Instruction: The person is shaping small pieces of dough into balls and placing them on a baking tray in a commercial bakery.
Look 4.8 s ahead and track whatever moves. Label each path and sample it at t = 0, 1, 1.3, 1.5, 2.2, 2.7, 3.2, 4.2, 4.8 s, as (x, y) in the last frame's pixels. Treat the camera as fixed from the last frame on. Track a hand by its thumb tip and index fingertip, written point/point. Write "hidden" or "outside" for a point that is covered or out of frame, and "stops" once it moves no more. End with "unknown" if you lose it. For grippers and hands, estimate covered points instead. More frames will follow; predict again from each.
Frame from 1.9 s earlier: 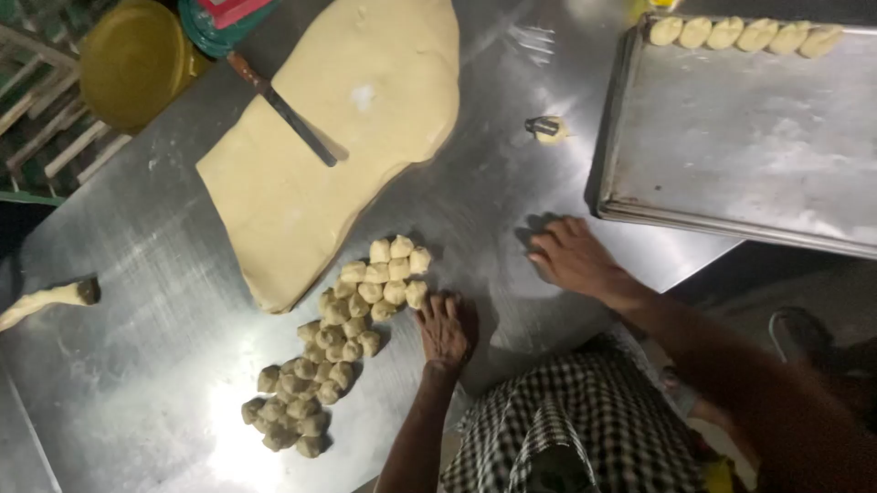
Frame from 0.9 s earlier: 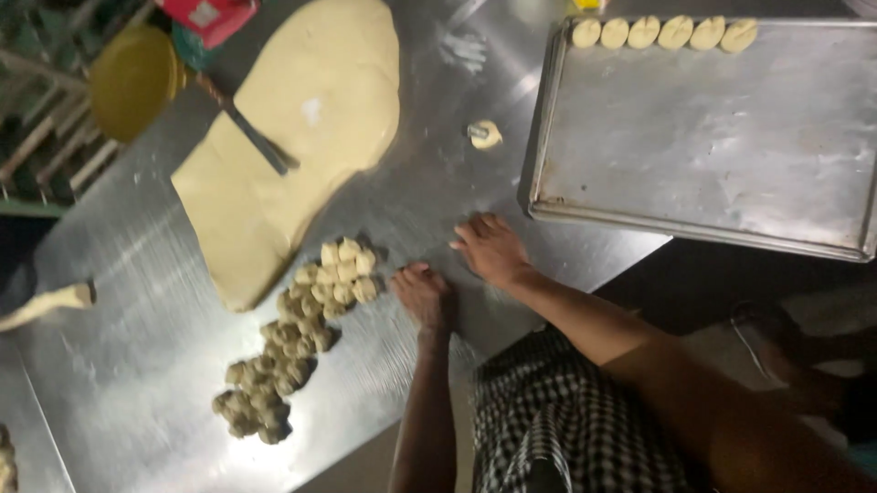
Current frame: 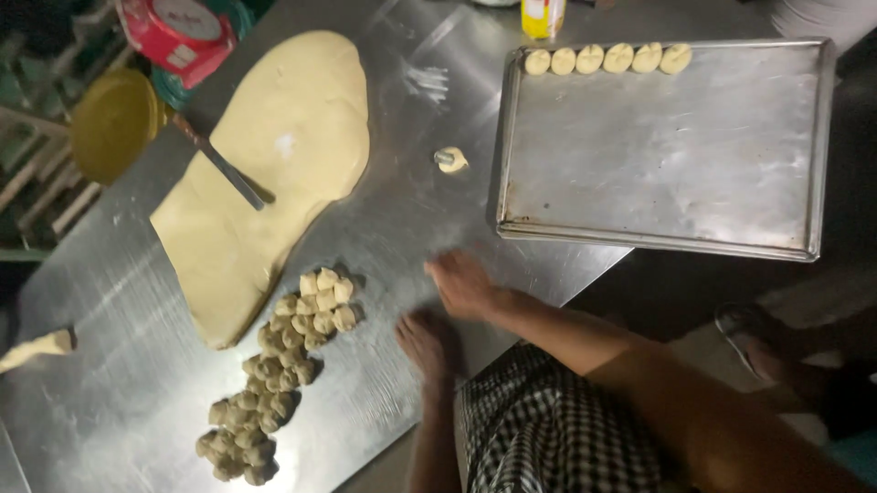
razor blade: (444, 159) (444, 159) (444, 159) (444, 159) (444, 159) (444, 159) (444, 159) (491, 287) hidden
right hand: (450, 283)/(434, 270) (483, 290)/(483, 282) (457, 263)/(456, 248) (463, 293)/(456, 273) (455, 324)/(448, 307) (447, 294)/(450, 276) (478, 298)/(464, 288) (495, 291)/(486, 285) (501, 315)/(492, 309)

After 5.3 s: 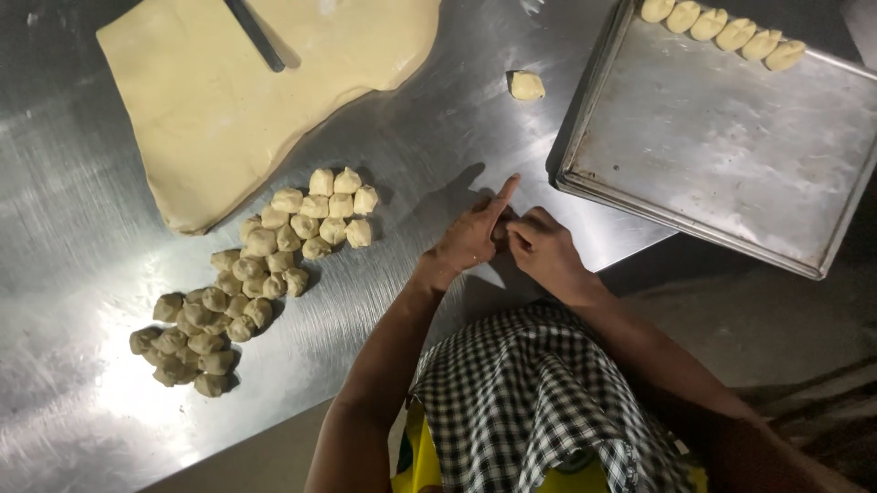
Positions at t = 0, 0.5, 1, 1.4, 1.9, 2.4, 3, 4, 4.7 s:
razor blade: hidden hidden hidden hidden hidden (532, 78) (537, 60) stops
small dough ball: (506, 227) (503, 226) (503, 226) (503, 226) (503, 226) (503, 226) (730, 224) (834, 62) (842, 35)
small dough ball: hidden (444, 253) (437, 262) (436, 262) (436, 258) (433, 262) (840, 87) (810, 57) (815, 31)
left hand: (493, 235)/(513, 174) (454, 273)/(448, 201) (441, 268)/(441, 210) (458, 284)/(426, 218) (449, 275)/(424, 220) (441, 277)/(426, 235) (815, 109)/(843, 75) (786, 76)/(812, 48) (513, 156)/(502, 140)
right hand: (516, 236)/(512, 225) (530, 256)/(526, 243) (453, 265)/(446, 257) (474, 266)/(470, 254) (521, 227)/(513, 212) (526, 107)/(535, 81) (728, 245)/(722, 212) (818, 76)/(837, 47) (797, 87)/(816, 66)

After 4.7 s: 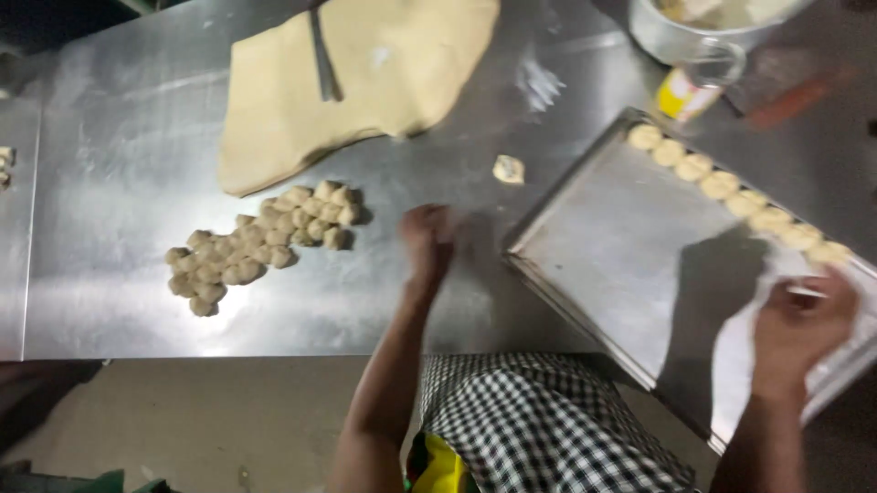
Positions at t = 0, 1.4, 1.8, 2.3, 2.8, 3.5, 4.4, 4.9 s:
left hand: (453, 226)/(447, 209) (393, 233)/(388, 228) (348, 291)/(345, 276) (392, 252)/(388, 241) (377, 212)/(374, 207) (370, 225)/(365, 219) (383, 269)/(383, 253) (369, 242)/(361, 227)
right hand: (766, 285)/(788, 273) (417, 232)/(429, 219) (451, 306)/(447, 288) (406, 242)/(407, 228) (428, 221)/(438, 208) (426, 208)/(434, 200) (431, 267)/(434, 255) (415, 221)/(442, 217)

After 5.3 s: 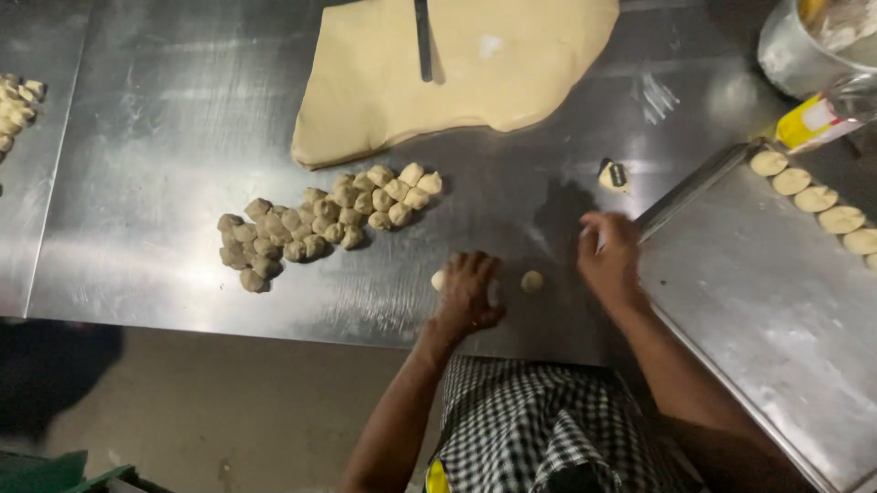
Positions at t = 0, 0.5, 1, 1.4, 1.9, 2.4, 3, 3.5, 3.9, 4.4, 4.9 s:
razor blade: (618, 174) (613, 177) (567, 289) (563, 313) (530, 312) (500, 311) hidden hidden hidden (637, 180) (646, 198)
small dough ball: (532, 281) (524, 282) (553, 293) (549, 304) (546, 302) (543, 300) (543, 300) (543, 300) (543, 300) (543, 300) (608, 343)
small dough ball: (438, 279) (438, 279) (438, 279) (438, 279) (438, 279) (432, 284) (428, 291) (422, 294) (427, 290) (439, 287) (717, 285)
left hand: (494, 300)/(495, 262) (532, 292)/(534, 264) (554, 303)/(561, 253) (552, 315)/(566, 266) (547, 305)/(568, 256) (457, 316)/(468, 256) (463, 311)/(466, 258) (457, 304)/(461, 252) (463, 325)/(458, 261) (460, 313)/(459, 267) (632, 298)/(644, 256)
right hand: (580, 232)/(584, 219) (603, 185)/(609, 180) (570, 297)/(568, 287) (577, 322)/(577, 310) (553, 309)/(555, 294) (519, 324)/(521, 313) (488, 319)/(487, 308) (462, 303)/(461, 293) (601, 275)/(598, 262) (637, 189)/(649, 178) (597, 356)/(596, 331)

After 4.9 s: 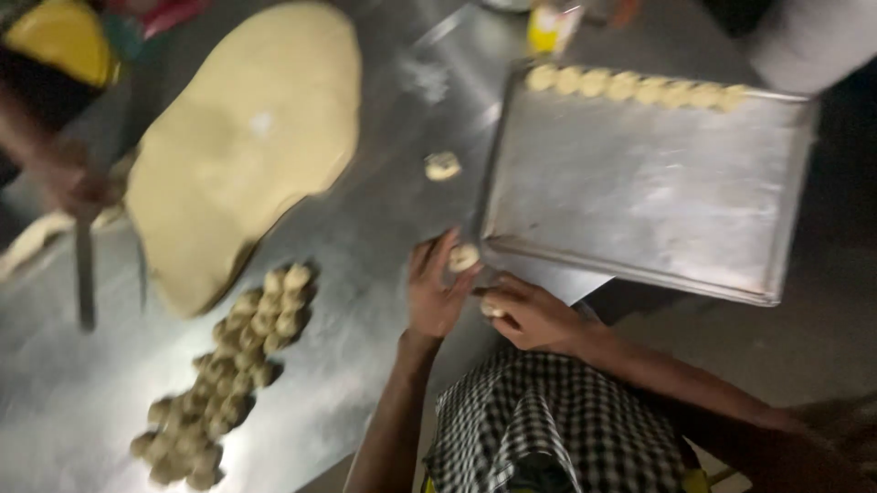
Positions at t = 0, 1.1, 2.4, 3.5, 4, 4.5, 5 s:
small dough ball: (492, 307) (813, 88) (814, 103) stops
small dough ball: (465, 256) (794, 80) (785, 99) stops
small dough ball: hidden hidden hidden (461, 294) (456, 295) (468, 290) (397, 336)
left hand: (478, 264)/(458, 230) (728, 128)/(754, 81) (332, 277)/(304, 261) (373, 361)/(359, 342) (371, 371)/(362, 344) (379, 370)/(372, 352) (368, 313)/(381, 327)
right hand: (495, 320)/(481, 302) (778, 116)/(785, 94) (494, 321)/(482, 315) (454, 304)/(452, 284) (452, 299)/(454, 274) (456, 293)/(459, 273) (382, 345)/(385, 335)

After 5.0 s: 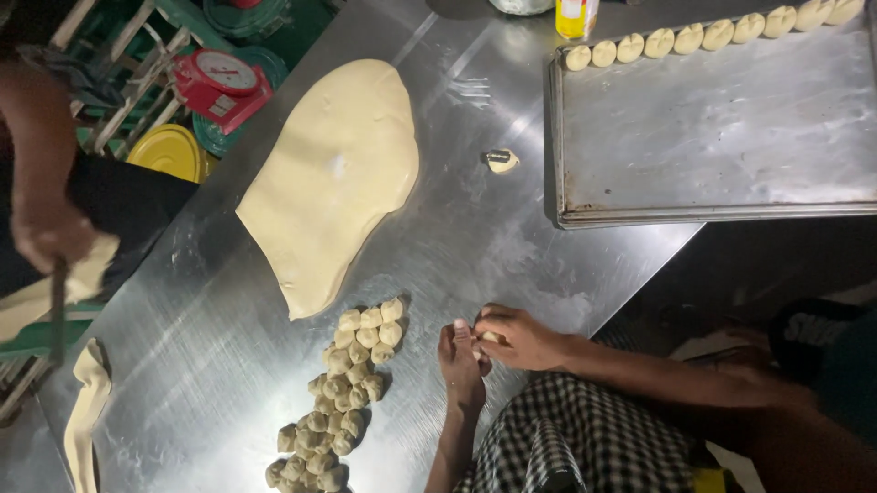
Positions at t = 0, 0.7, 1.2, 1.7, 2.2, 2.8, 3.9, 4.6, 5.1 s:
small dough ball: (489, 337) (550, 297) (547, 289) (547, 289) (546, 288) (547, 292) hidden hidden hidden
left hand: (458, 321)/(472, 333) (467, 358)/(456, 353) (481, 369)/(466, 351) (476, 364)/(466, 352) (473, 359)/(466, 352) (473, 361)/(464, 352) (489, 355)/(477, 338) (511, 332)/(503, 322) (469, 282)/(463, 277)
right hand: (477, 347)/(477, 338) (546, 301)/(547, 290) (548, 290)/(543, 277) (547, 285)/(544, 279) (549, 295)/(543, 280) (545, 297)/(542, 284) (519, 293)/(509, 278) (523, 275)/(513, 266) (508, 233)/(503, 222)

